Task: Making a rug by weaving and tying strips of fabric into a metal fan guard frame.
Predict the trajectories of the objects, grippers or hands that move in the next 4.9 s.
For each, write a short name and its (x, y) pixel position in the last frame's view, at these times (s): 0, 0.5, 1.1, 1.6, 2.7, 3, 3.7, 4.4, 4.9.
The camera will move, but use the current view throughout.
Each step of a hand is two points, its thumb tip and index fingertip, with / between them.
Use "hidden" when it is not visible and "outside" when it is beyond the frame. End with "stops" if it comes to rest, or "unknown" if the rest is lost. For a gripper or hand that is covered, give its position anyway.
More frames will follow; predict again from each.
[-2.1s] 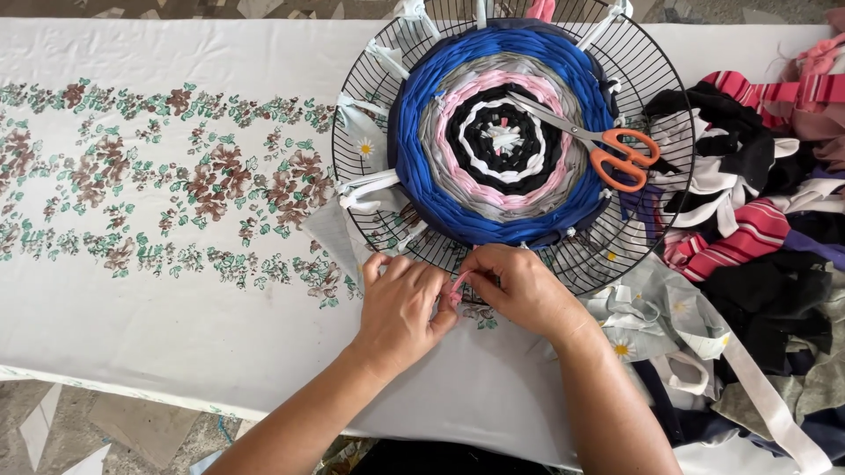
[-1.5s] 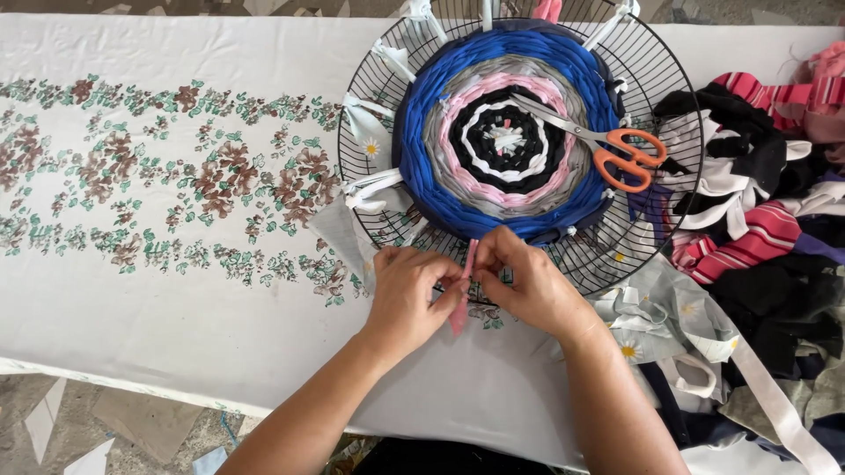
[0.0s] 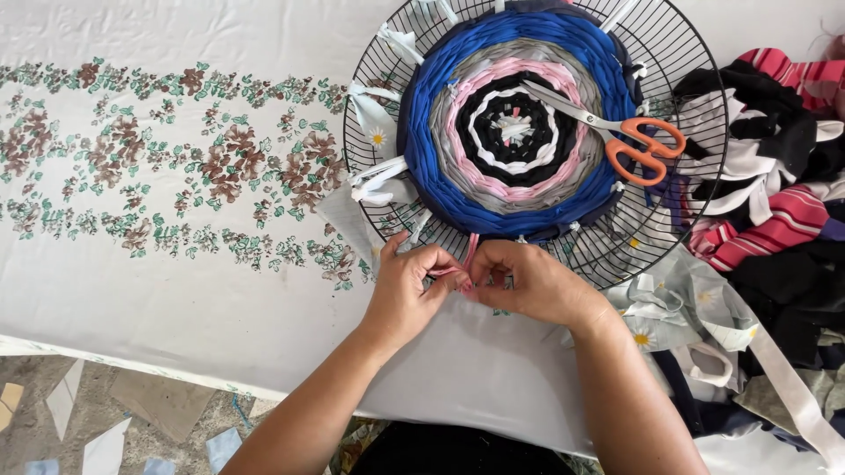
pink fabric strip: (466, 277) (470, 284) (476, 292) (473, 293) (474, 301) (474, 302) (465, 286) stops
left hand: (458, 280)/(455, 277) (456, 281)/(445, 276) (464, 307)/(457, 300) (461, 307)/(458, 300) (474, 299)/(466, 290) (462, 284)/(457, 282) (459, 295)/(453, 289) (456, 292)/(454, 288) (459, 304)/(453, 296)
right hand: (473, 298)/(478, 283) (484, 299)/(476, 292) (482, 281)/(470, 260) (484, 272)/(482, 266) (486, 276)/(483, 266) (482, 277)/(482, 266) (479, 270)/(483, 263) (479, 273)/(476, 255) (477, 290)/(470, 277)

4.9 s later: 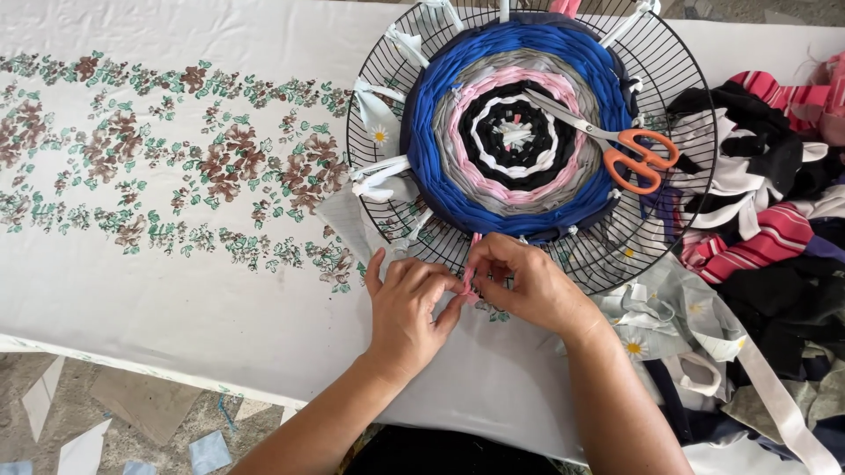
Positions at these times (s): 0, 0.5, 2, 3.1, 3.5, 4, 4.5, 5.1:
pink fabric strip: (469, 280) (476, 289) (487, 293) (481, 285) (482, 285) (476, 279) (477, 277) (487, 286)
left hand: (461, 300)/(456, 292) (457, 309)/(455, 317) (477, 303)/(465, 297) (471, 292)/(464, 275) (477, 299)/(464, 294) (464, 282)/(460, 270) (468, 279)/(458, 276) (486, 326)/(480, 295)
right hand: (480, 286)/(472, 273) (494, 287)/(487, 285) (488, 285)/(502, 289) (488, 277)/(500, 283) stops

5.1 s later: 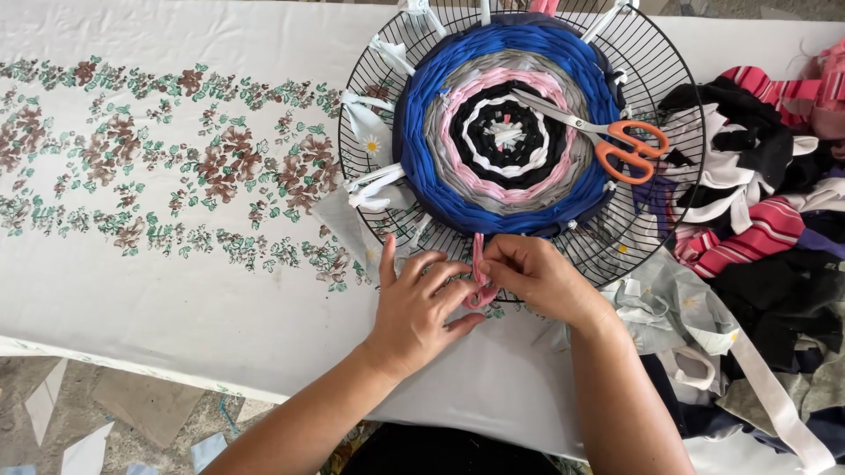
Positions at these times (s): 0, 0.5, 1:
pink fabric strip: (481, 281) (480, 275) (513, 255)
left hand: (481, 321)/(473, 291) (473, 324)/(460, 310) (481, 294)/(471, 279)
right hand: (483, 269)/(488, 278) (486, 260)/(496, 274) (530, 219)/(504, 226)

